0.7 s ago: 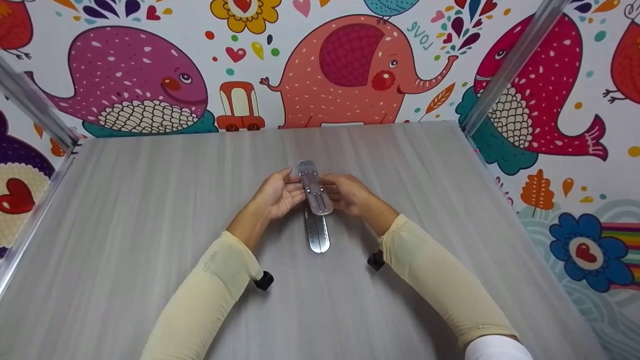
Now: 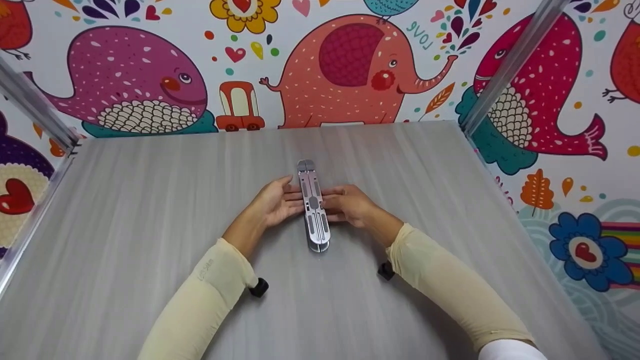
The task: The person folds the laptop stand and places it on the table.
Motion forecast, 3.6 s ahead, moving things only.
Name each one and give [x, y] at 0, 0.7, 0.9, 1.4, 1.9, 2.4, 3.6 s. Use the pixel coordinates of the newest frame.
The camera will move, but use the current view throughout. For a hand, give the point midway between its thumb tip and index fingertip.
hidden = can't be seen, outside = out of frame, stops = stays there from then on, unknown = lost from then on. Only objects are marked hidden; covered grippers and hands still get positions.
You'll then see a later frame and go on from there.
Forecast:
left hand: [298, 189] [309, 203] [314, 216] [315, 240] [315, 240] [316, 229] [315, 228]
right hand: [318, 203] [321, 225] [320, 234] [318, 243] [320, 238] [321, 229] [323, 225]

